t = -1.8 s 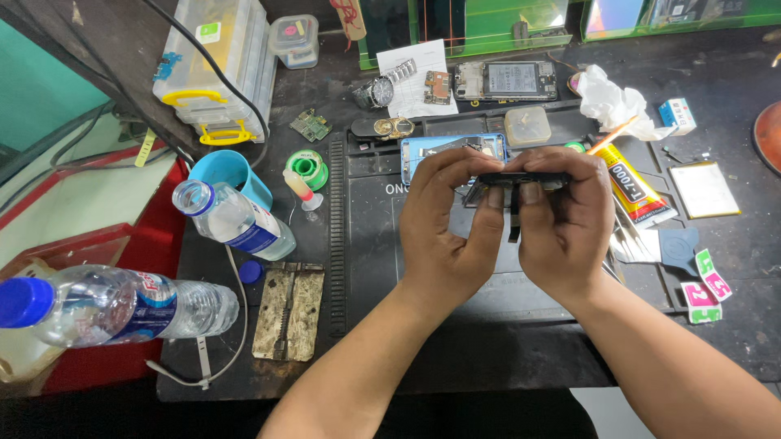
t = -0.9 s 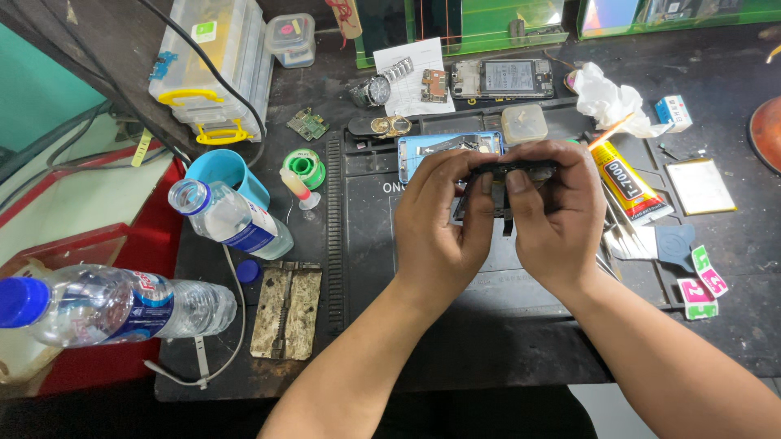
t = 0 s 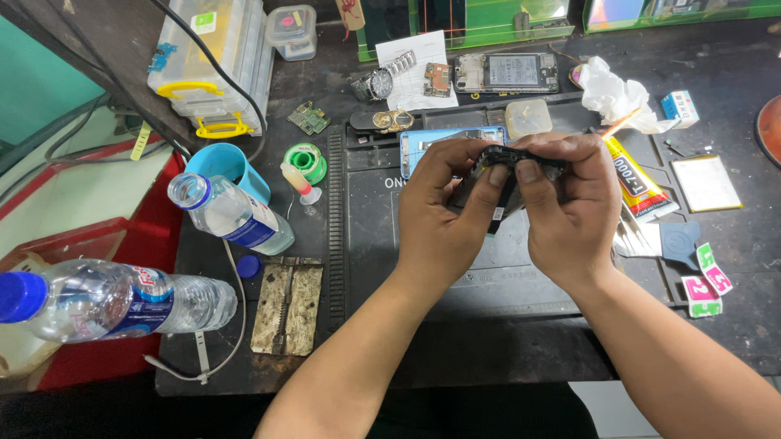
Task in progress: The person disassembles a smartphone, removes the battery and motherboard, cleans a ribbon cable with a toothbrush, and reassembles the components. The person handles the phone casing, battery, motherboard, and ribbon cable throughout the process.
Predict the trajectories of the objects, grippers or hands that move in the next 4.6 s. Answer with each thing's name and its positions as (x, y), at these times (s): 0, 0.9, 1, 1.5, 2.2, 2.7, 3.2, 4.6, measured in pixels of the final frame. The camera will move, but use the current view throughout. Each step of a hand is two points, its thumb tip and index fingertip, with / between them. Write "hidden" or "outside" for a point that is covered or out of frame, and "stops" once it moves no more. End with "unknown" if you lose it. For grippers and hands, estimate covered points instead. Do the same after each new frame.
opened smartphone frame with battery: (510, 178) (482, 190) (485, 191) (458, 111) (419, 129) (419, 130) (425, 124) (436, 135)
left hand: (497, 167)/(486, 146) (481, 173)/(481, 154) (483, 175)/(490, 157) (498, 174)/(460, 122) (489, 182)/(495, 123) (469, 181)/(443, 129) (474, 211)/(475, 151) (481, 190)/(465, 144)
right hand: (520, 160)/(534, 151) (492, 178)/(486, 164) (490, 172)/(487, 161) (529, 148)/(540, 158) (491, 180)/(501, 182) (474, 190)/(501, 165) (483, 191)/(486, 199) (489, 191)/(486, 189)

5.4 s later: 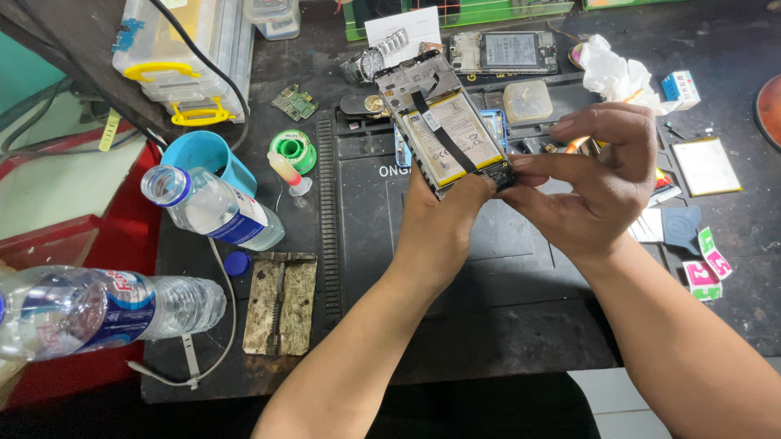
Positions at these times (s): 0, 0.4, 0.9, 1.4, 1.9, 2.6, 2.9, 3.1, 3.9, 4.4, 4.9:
opened smartphone frame with battery: (442, 122) (441, 123) (446, 126) (457, 128) (409, 108) (342, 86) (336, 89) (324, 89) (350, 86) (397, 79) (412, 93)
black ribbon cable: hidden hidden hidden hidden hidden (459, 121) (463, 125) (457, 122) (487, 90) (488, 84) (451, 95)
left hand: (484, 181)/(475, 131) (485, 181)/(473, 128) (481, 182)/(474, 129) (483, 186)/(486, 134) (451, 168)/(459, 125) (384, 111)/(383, 73) (341, 92)/(385, 71) (328, 90)/(366, 69) (318, 100)/(391, 65) (363, 99)/(405, 79) (428, 96)/(405, 76)
right hand: (503, 192)/(520, 161) (500, 190)/(517, 165) (502, 203)/(503, 172) (499, 204)/(514, 175) (518, 170)/(564, 99) (499, 122)/(497, 107) (475, 117)/(485, 114) (472, 116)/(493, 122) (513, 85)/(525, 76) (516, 102)/(511, 98) (485, 128)/(487, 109)

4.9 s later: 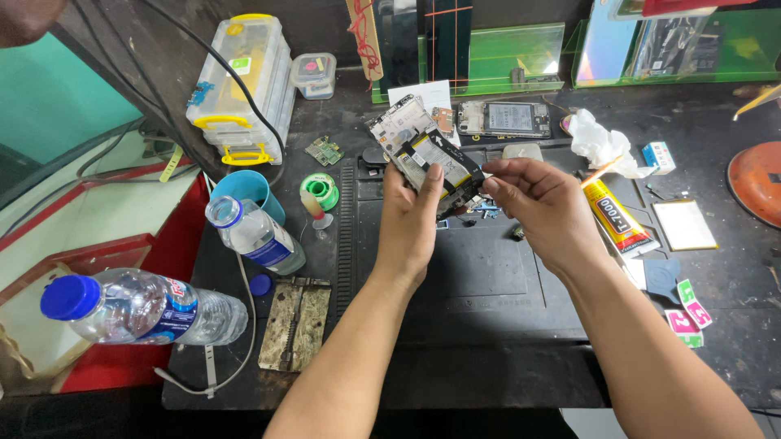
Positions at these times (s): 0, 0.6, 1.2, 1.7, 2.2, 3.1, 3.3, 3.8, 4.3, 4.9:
opened smartphone frame with battery: (426, 154) (424, 164) (410, 170) (407, 170) (422, 171) (424, 176) (425, 189) (424, 190) (424, 190) (413, 177)
black ribbon cable: (458, 156) (455, 163) (459, 182) (434, 187) (443, 185) (435, 183) (435, 191) (434, 193) (436, 192) (439, 178)
left hand: (438, 158)/(421, 140) (451, 165)/(437, 150) (401, 161)/(403, 153) (403, 154)/(406, 159) (434, 163)/(421, 157) (438, 169)/(423, 162) (444, 171)/(430, 167) (439, 181)/(429, 161) (440, 181)/(429, 162) (444, 173)/(398, 164)
right hand: (485, 183)/(488, 168) (480, 191)/(483, 178) (479, 195)/(483, 196) (461, 215)/(462, 199) (469, 203)/(470, 193) (449, 225)/(451, 197) (455, 228)/(455, 211) (466, 233)/(464, 220) (466, 231)/(467, 222) (459, 206)/(461, 193)

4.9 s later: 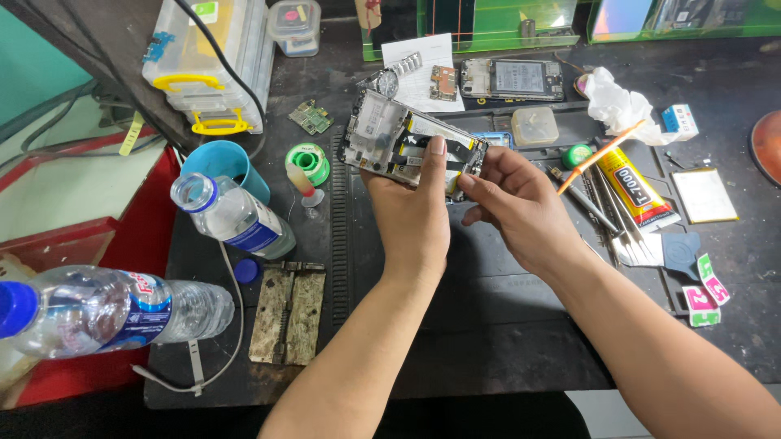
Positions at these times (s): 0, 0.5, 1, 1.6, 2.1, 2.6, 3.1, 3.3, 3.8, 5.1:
opened smartphone frame with battery: (414, 146) (433, 150) (516, 181) (486, 201) (473, 191) (470, 196) (473, 186) stops
black ribbon cable: (444, 146) (462, 147) (528, 176) (482, 192) (472, 193) (463, 197) (467, 191) (470, 190) (471, 191) (465, 184)
left hand: (451, 141)/(396, 131) (461, 133)/(419, 131) (415, 139)/(508, 160) (448, 159)/(484, 123) (459, 178)/(462, 139) (452, 153)/(470, 134) (462, 158)/(470, 131) (465, 157)/(474, 131) (465, 158)/(480, 134) (467, 151)/(481, 128)
right hand: (466, 178)/(466, 164) (486, 155)/(484, 145) (541, 152)/(540, 117) (490, 172)/(506, 144) (492, 190)/(472, 177) (495, 164)/(480, 163) (457, 193)/(459, 179) (458, 195)/(469, 179) (468, 195)/(474, 176) (463, 191)/(465, 167)

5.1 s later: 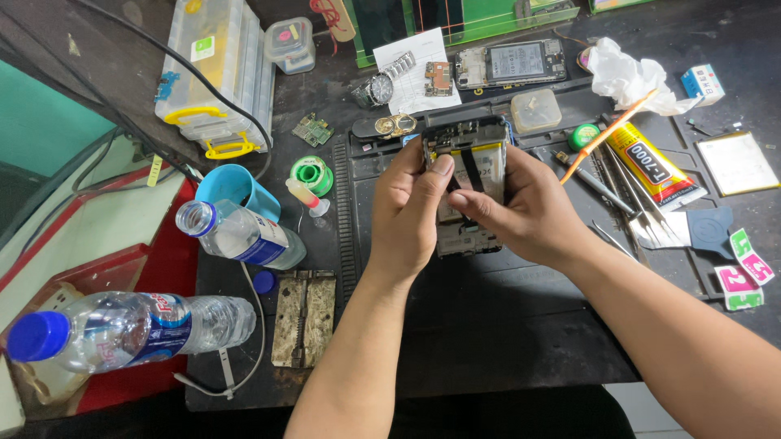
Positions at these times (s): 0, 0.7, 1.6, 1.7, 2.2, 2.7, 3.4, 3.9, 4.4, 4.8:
opened smartphone frame with battery: (467, 185) (467, 174) (468, 183) (457, 182) (446, 178) stops
black ribbon cable: (454, 185) (468, 166) (474, 159) (500, 189) (490, 186) (495, 184) (494, 185) (487, 191) (490, 202) (490, 196)
left hand: (447, 154)/(461, 128) (456, 156)/(473, 132) (440, 165)/(464, 145) (432, 163)/(453, 130) (410, 160)/(442, 118) stops
right hand: (454, 192)/(456, 167) (469, 164)/(467, 156) (487, 173)/(500, 172) (491, 199)/(511, 196) (485, 191)/(486, 197) (489, 192)/(494, 194) (483, 191)/(495, 194) (490, 202)/(468, 194) (484, 206)/(499, 210) (488, 196)/(494, 205)

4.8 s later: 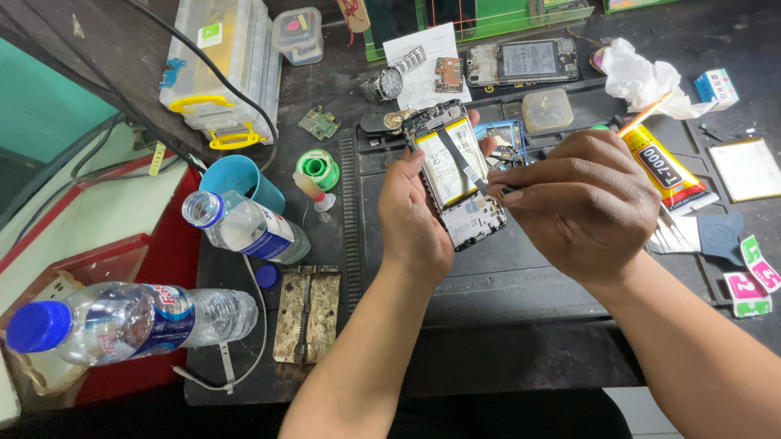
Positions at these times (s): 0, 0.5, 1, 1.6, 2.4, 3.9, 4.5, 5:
opened smartphone frame with battery: (454, 173) (453, 173) (495, 198) (472, 202) (436, 168) (475, 199) (488, 211) (488, 211)
black ribbon cable: (505, 193) (506, 191) (562, 128) (559, 103) (535, 239) stops
orange toothbrush: (628, 126) (628, 126) (628, 126) (628, 126) (590, 158) (558, 126) (590, 134) (601, 121)
left hand: (421, 156)/(456, 114) (424, 158)/(448, 112) (485, 180)/(512, 155) (465, 170)/(471, 170) (423, 137)/(423, 133) (487, 173)/(491, 147) (496, 193)/(507, 164) (499, 193)/(508, 161)
right hand: (506, 192)/(511, 202) (488, 191)/(523, 205) (534, 129)/(519, 99) (564, 113)/(541, 89) (579, 175)/(571, 164) (535, 120)/(537, 121) (568, 125)/(567, 129) (554, 120)/(574, 123)

